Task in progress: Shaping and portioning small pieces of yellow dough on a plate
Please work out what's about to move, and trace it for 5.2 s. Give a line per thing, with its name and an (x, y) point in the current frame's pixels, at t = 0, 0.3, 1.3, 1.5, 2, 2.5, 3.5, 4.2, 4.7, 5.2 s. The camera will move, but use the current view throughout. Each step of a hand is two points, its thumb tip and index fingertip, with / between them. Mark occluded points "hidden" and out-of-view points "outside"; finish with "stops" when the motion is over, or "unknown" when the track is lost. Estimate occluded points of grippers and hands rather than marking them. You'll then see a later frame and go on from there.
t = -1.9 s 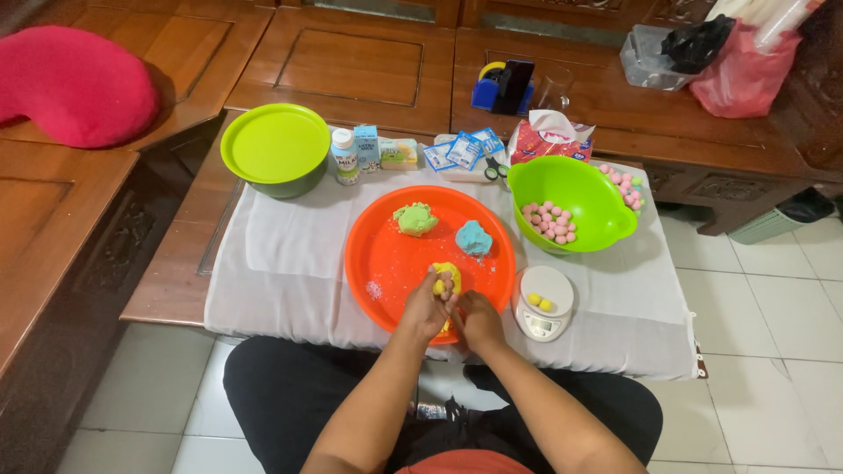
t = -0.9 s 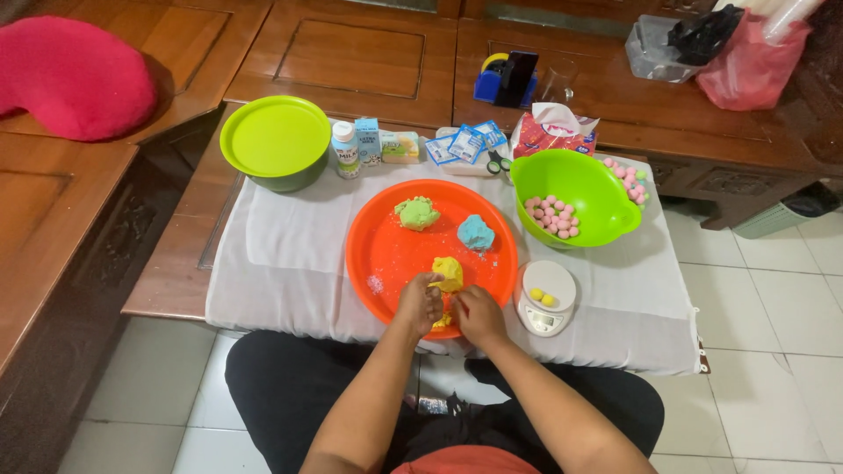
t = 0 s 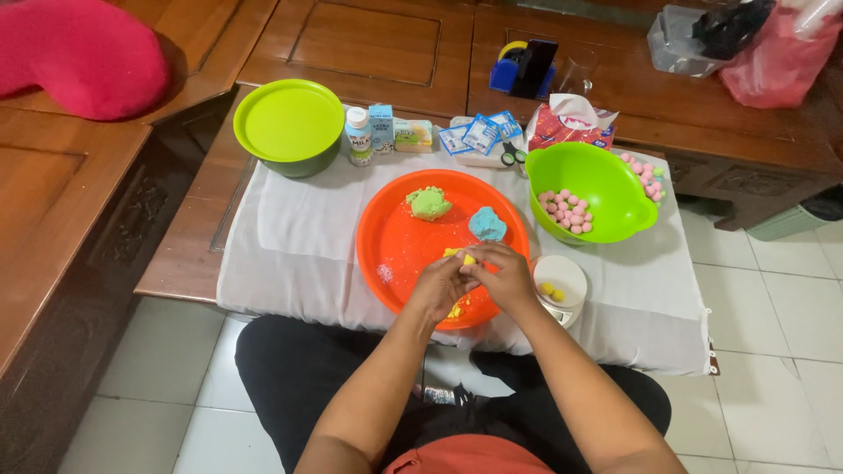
small yellow dough ball: (469, 261) (468, 260) (466, 254) (467, 255) (466, 255) hidden hidden (464, 254) (465, 252) (510, 253)
right hand: (466, 267)/(467, 251) (468, 262)/(469, 254) (463, 265)/(464, 249) (464, 261)/(468, 249) (467, 259)/(468, 248) (464, 259)/(462, 248) (462, 262)/(462, 252) (465, 254)/(464, 243) (467, 254)/(468, 242) (508, 259)/(513, 243)

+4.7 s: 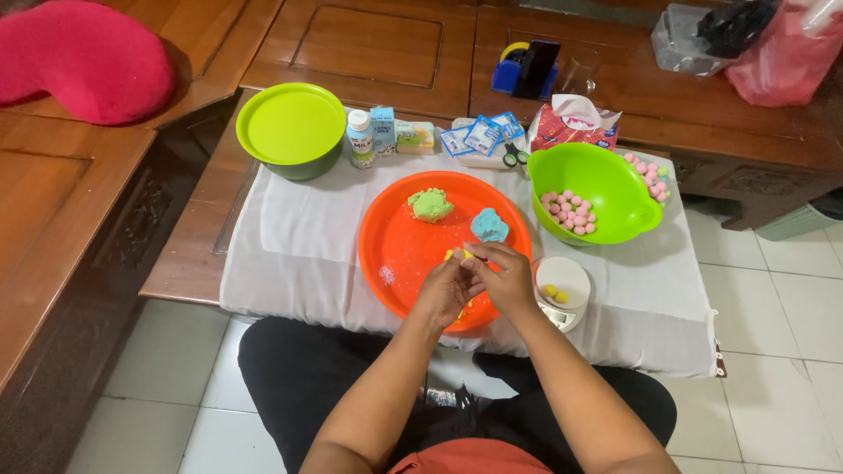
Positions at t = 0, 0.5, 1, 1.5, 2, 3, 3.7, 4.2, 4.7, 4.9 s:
large yellow dough lump: (450, 255) (450, 255) (450, 255) (450, 255) (461, 268) (460, 278) (451, 260) stops
small yellow dough ball: (466, 254) (510, 255) (573, 296) stops
left hand: (461, 245)/(472, 259) (455, 249)/(473, 269) (452, 273)/(444, 285) (437, 283)/(432, 284) (433, 275)/(432, 268) (438, 258)/(445, 275) (455, 257)/(459, 277) (452, 256)/(458, 273) (455, 279)/(455, 287) (460, 280)/(459, 281)
right hand: (469, 256)/(470, 244) (510, 261)/(515, 245) (579, 303)/(577, 284) (574, 284)/(572, 268) (460, 288)/(466, 247) (464, 297)/(465, 266) (464, 308)/(457, 283) (462, 293)/(461, 274) (474, 291)/(471, 270) (473, 285)/(475, 268)

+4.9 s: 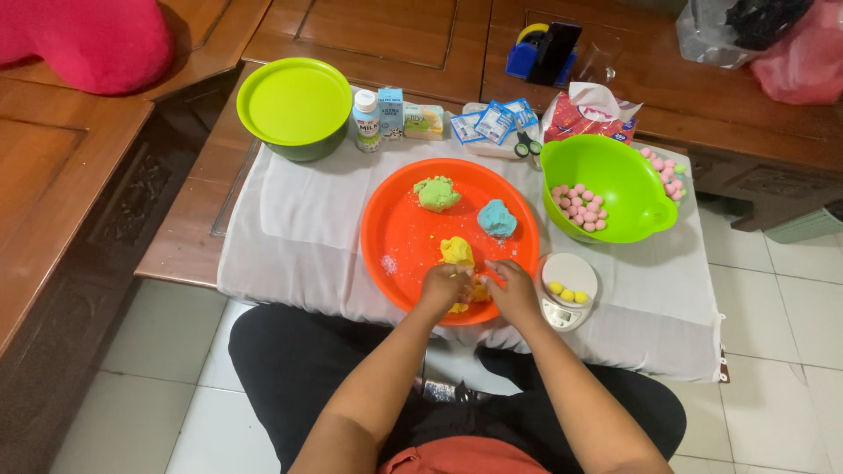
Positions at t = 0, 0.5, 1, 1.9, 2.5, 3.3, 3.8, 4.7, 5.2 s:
left hand: (469, 274)/(468, 274) (456, 260)/(464, 265) (376, 236)/(379, 256) (449, 236)/(476, 263) (473, 254)/(478, 279) (474, 254)/(481, 282) (470, 255)/(476, 275) (467, 261)/(473, 265) (457, 255)/(465, 278)
right hand: (483, 280)/(486, 263) (487, 268)/(495, 283) (422, 255)/(420, 238) (475, 289)/(472, 271) (482, 282)/(482, 273) (498, 267)/(499, 257) (493, 268)/(498, 259) stops

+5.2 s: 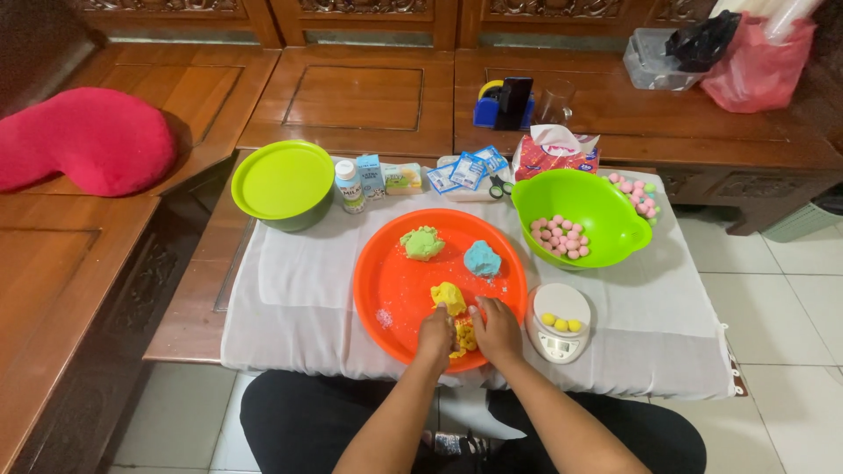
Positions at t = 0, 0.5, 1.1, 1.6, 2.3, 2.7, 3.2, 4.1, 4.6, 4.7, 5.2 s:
left hand: (438, 301)/(448, 322) (455, 317)/(457, 303) (436, 293)/(451, 303) (446, 300)/(458, 317) (439, 304)/(448, 329) (453, 314)/(456, 304) (435, 296)/(454, 307) (439, 296)/(450, 310) (436, 299)/(447, 315) (439, 299)/(448, 317) (454, 304)/(460, 311)
right hand: (469, 308)/(477, 300) (471, 308)/(477, 300) (480, 307)/(481, 293) (455, 338)/(453, 317) (468, 334)/(471, 338) (477, 341)/(474, 331) (470, 322)/(471, 319) (465, 325)/(465, 324) (466, 320)/(465, 318) (455, 328)/(456, 312) (460, 318)/(455, 306)

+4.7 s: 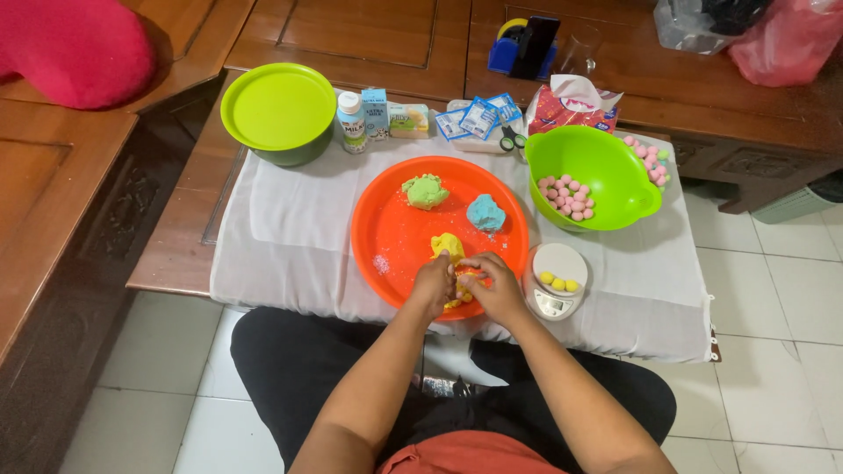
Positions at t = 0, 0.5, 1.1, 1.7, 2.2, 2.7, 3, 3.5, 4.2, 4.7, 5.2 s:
left hand: (444, 250)/(451, 269) (460, 256)/(464, 263) (459, 256)/(459, 263) (457, 252)/(462, 264) (462, 253)/(462, 264) (452, 243)/(460, 260) (459, 242)/(464, 256) stops
right hand: (460, 280)/(462, 264) (466, 269)/(463, 258) (472, 262)/(468, 261) (465, 269)/(462, 265) (463, 265)/(463, 254) (457, 261)/(459, 248) (460, 257)/(462, 247) stops

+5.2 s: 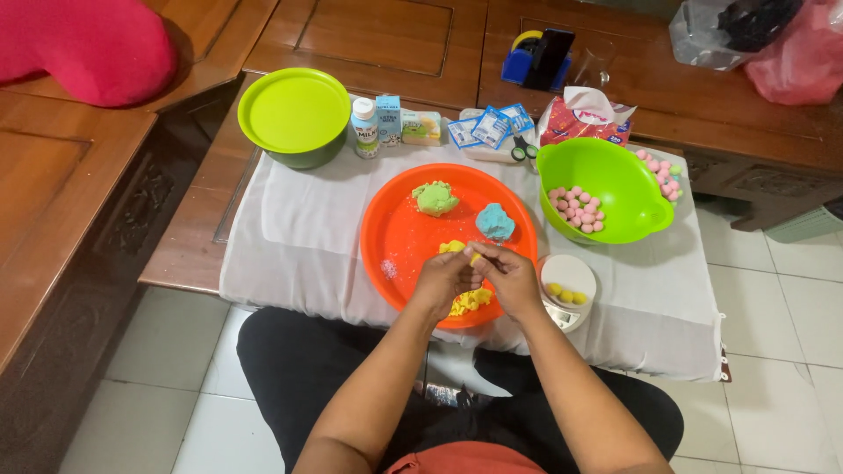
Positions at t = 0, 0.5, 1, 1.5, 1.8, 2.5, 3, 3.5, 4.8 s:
small yellow dough ball: (474, 259) (472, 260) (469, 262) (469, 262) (472, 262) (496, 256) (595, 287) stops
left hand: (469, 249)/(471, 262) (468, 254)/(471, 264) (461, 248)/(472, 263) (462, 249)/(470, 264) (464, 250)/(471, 263) (457, 249)/(476, 269) (446, 257)/(454, 270) (447, 260)/(453, 271) (471, 273)/(458, 286)
right hand: (471, 264)/(473, 249) (469, 264)/(471, 251) (465, 269)/(469, 254) (469, 270)/(470, 255) (467, 271)/(471, 249) (492, 262)/(498, 242) (593, 296)/(594, 276) (597, 291)/(593, 284) (495, 299)/(486, 292)

